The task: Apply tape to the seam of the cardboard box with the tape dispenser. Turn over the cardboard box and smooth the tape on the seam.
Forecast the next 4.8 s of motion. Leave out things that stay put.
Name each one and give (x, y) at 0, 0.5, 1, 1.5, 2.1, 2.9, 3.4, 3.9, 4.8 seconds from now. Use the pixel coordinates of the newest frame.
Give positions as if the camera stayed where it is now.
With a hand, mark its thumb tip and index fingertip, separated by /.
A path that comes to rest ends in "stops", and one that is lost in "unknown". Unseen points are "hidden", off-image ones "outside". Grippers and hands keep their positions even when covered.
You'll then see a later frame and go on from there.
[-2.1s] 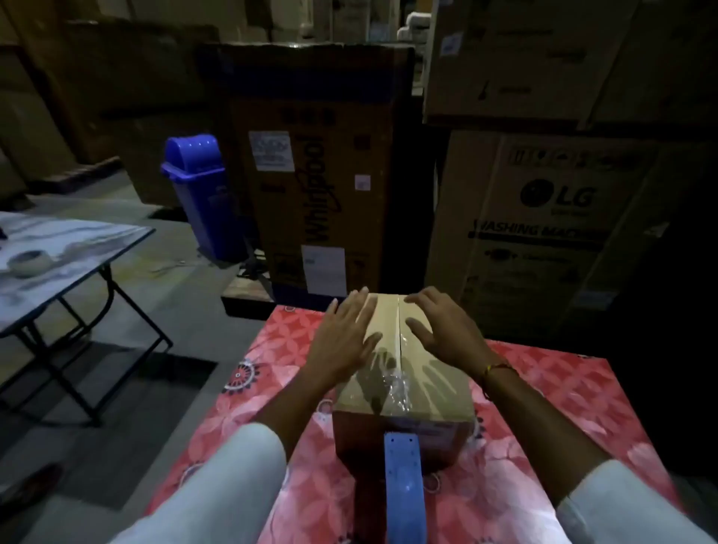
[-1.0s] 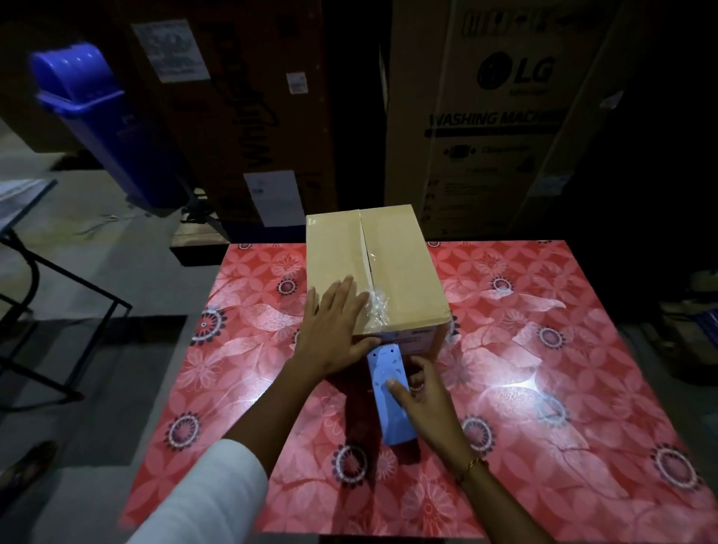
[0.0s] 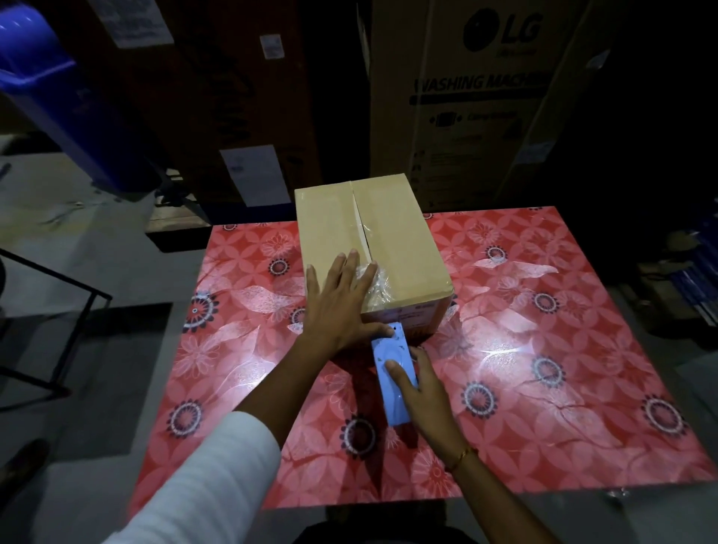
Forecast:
small cardboard box: (372, 258) (372, 261) (371, 262) (372, 263) (373, 264) (373, 264) (378, 261) (382, 260) (407, 283)
blue tape dispenser with clear tape roll: (395, 374) (398, 375) (399, 378) (398, 390) (400, 381) (443, 410) (494, 381) (495, 375) (495, 375)
left hand: (396, 328)/(371, 260) (397, 328)/(371, 258) (392, 320)/(371, 259) (391, 310)/(371, 258) (390, 332)/(371, 260) (369, 334)/(369, 260) (359, 331)/(368, 259) (356, 333)/(361, 268) (340, 238)/(321, 225)
right hand: (390, 363)/(396, 348) (392, 362)/(397, 352) (394, 360)/(398, 354) (391, 384)/(397, 362) (392, 353)/(390, 365) (449, 377)/(434, 383) (479, 357)/(489, 372) (478, 326)/(476, 320) (449, 226)/(455, 216)

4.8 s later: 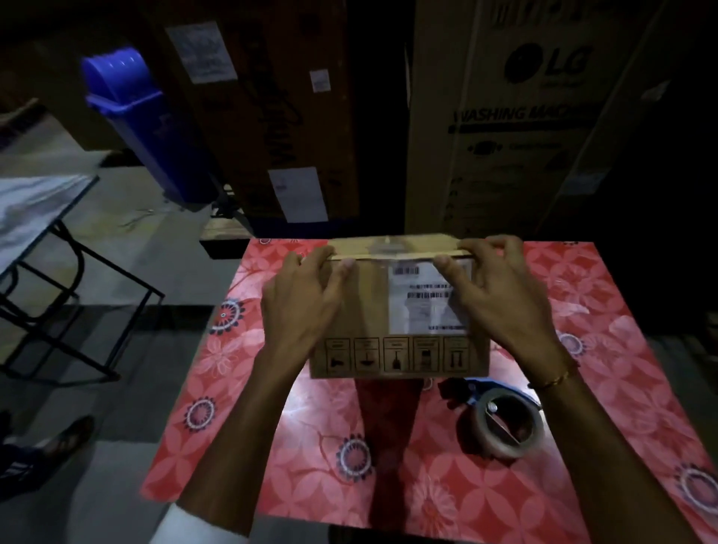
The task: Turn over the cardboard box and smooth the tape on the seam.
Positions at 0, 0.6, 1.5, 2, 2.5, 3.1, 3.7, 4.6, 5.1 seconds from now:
small cardboard box: (398, 308) (401, 297) (395, 285) (394, 281) (399, 279) (399, 279) (398, 277) (397, 274) (393, 281)
left hand: (343, 260)/(330, 246) (367, 228)/(365, 234) (391, 254)/(373, 199) (394, 260)/(374, 199) (386, 226)/(372, 205) (373, 206)/(360, 222) (387, 225)/(366, 200) (344, 219)/(301, 209) (327, 237)/(333, 254)
right hand: (443, 257)/(457, 247) (414, 231)/(429, 226) (403, 227)/(428, 213) (382, 241)/(422, 210) (413, 218)/(412, 210) (405, 206)/(412, 213) (404, 214)/(412, 209) (432, 221)/(473, 184) (429, 260)/(464, 240)

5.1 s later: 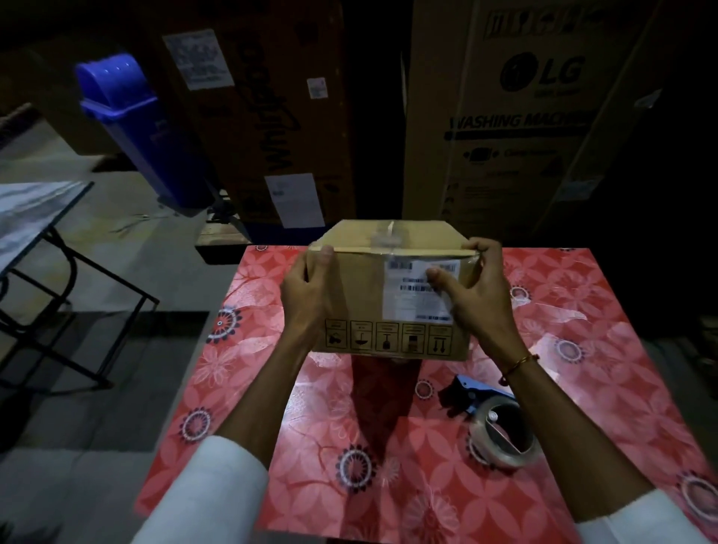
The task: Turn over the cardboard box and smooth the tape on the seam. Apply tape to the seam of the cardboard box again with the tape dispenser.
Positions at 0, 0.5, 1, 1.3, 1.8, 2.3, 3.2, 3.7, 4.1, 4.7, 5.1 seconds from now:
blue tape dispenser with clear tape roll: (499, 423) (499, 423) (499, 423) (503, 423) (487, 404) (419, 329) (404, 309) (407, 301) stops
left hand: (326, 246)/(332, 263) (344, 320)/(333, 296) (364, 310)/(365, 291) (446, 371)/(452, 369) (413, 354)/(421, 355) (408, 292)/(410, 283) (406, 272)/(408, 275) (411, 252)/(418, 266) (420, 276)/(422, 271) (397, 251)/(403, 256) (397, 255)/(403, 259)
right hand: (430, 270)/(464, 249) (430, 337)/(450, 322) (482, 377)/(487, 347) (504, 416)/(494, 393) (488, 391)/(476, 380) (424, 325)/(413, 310) (404, 266)/(403, 258) (411, 256)/(410, 258) (420, 247)/(419, 250) (414, 243)/(415, 247) (409, 244)/(413, 255)

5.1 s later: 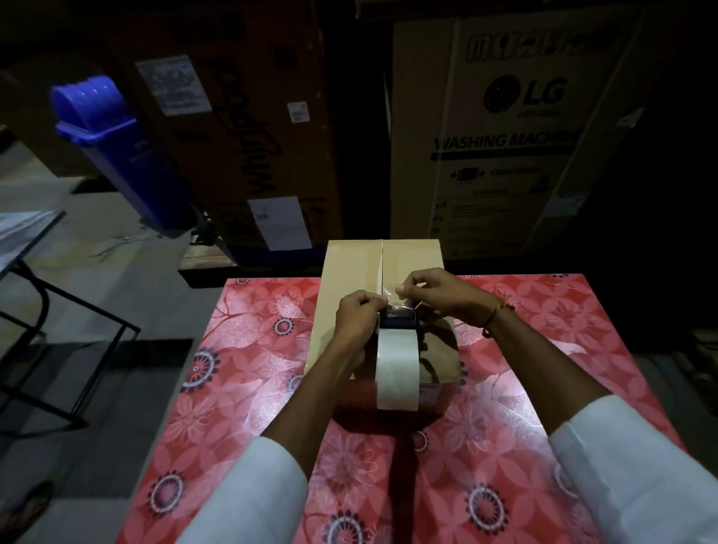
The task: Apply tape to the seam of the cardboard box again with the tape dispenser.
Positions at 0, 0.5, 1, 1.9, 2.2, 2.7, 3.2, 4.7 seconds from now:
right hand: (396, 288)/(401, 299) (410, 295)/(399, 293) (426, 258)/(419, 267) (419, 300)/(413, 303) (421, 298)/(415, 302) (417, 294)/(413, 299) (415, 298)/(412, 295) (422, 300)/(414, 301)

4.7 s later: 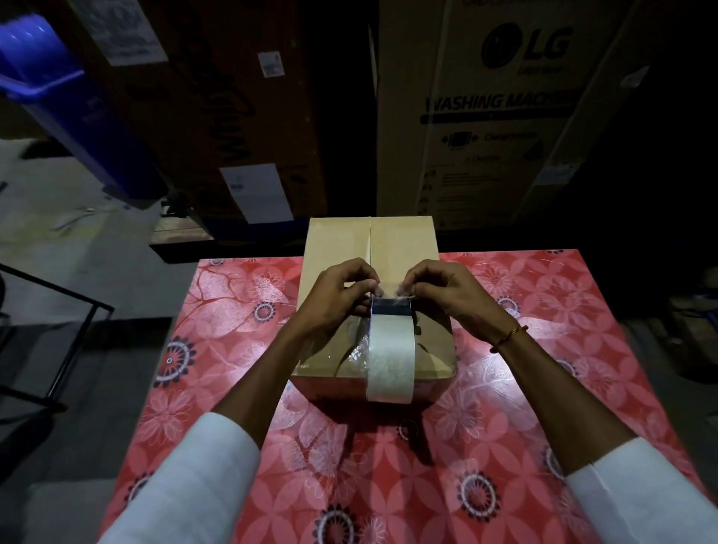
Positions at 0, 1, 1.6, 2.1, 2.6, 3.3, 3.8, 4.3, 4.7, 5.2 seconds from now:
blue tape dispenser with clear tape roll: (392, 349) (391, 347) (392, 347) (390, 347) (390, 346) (391, 346) (387, 344) (388, 341) (377, 355) (464, 383)
left hand: (371, 282)/(376, 285) (369, 284)/(374, 287) (365, 281)/(374, 282) (386, 269)/(388, 284) (385, 278)/(385, 292) (394, 279)/(389, 286) (388, 276)/(387, 291) (371, 271)/(375, 287) (368, 271)/(373, 284) (447, 273)/(439, 286)
right hand: (415, 289)/(406, 290) (421, 283)/(406, 287) (402, 276)/(400, 285) (396, 273)/(398, 281) (390, 286)/(393, 296) (398, 278)/(393, 293) (400, 271)/(399, 287) (411, 300)/(407, 285) (390, 331)/(380, 314) (472, 355)/(465, 333)

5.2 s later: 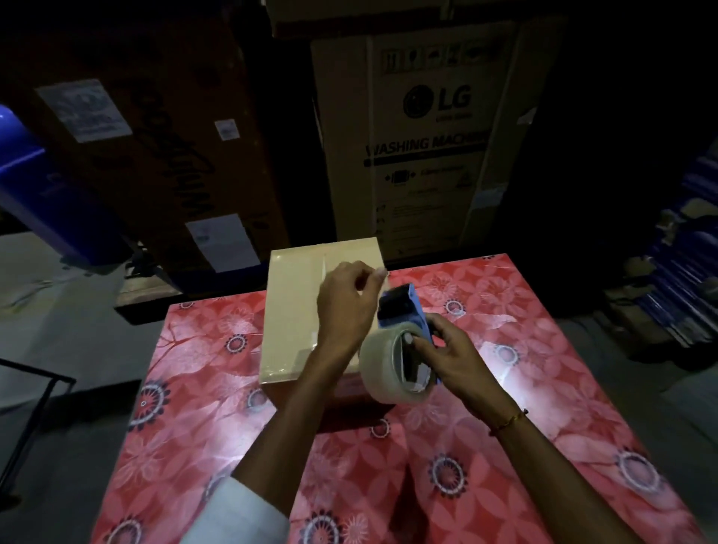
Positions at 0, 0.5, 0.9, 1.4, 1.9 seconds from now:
blue tape dispenser with clear tape roll: (399, 349) (503, 401) (528, 415) (525, 411) (522, 432)
left hand: (380, 269)/(376, 282) (500, 368)/(487, 352) (521, 383)/(509, 374) (514, 377)/(504, 365) (462, 321)/(461, 333)
right hand: (411, 335)/(404, 319) (499, 388)/(499, 370) (521, 401)/(522, 389) (521, 399)/(520, 383) (476, 342)/(472, 332)

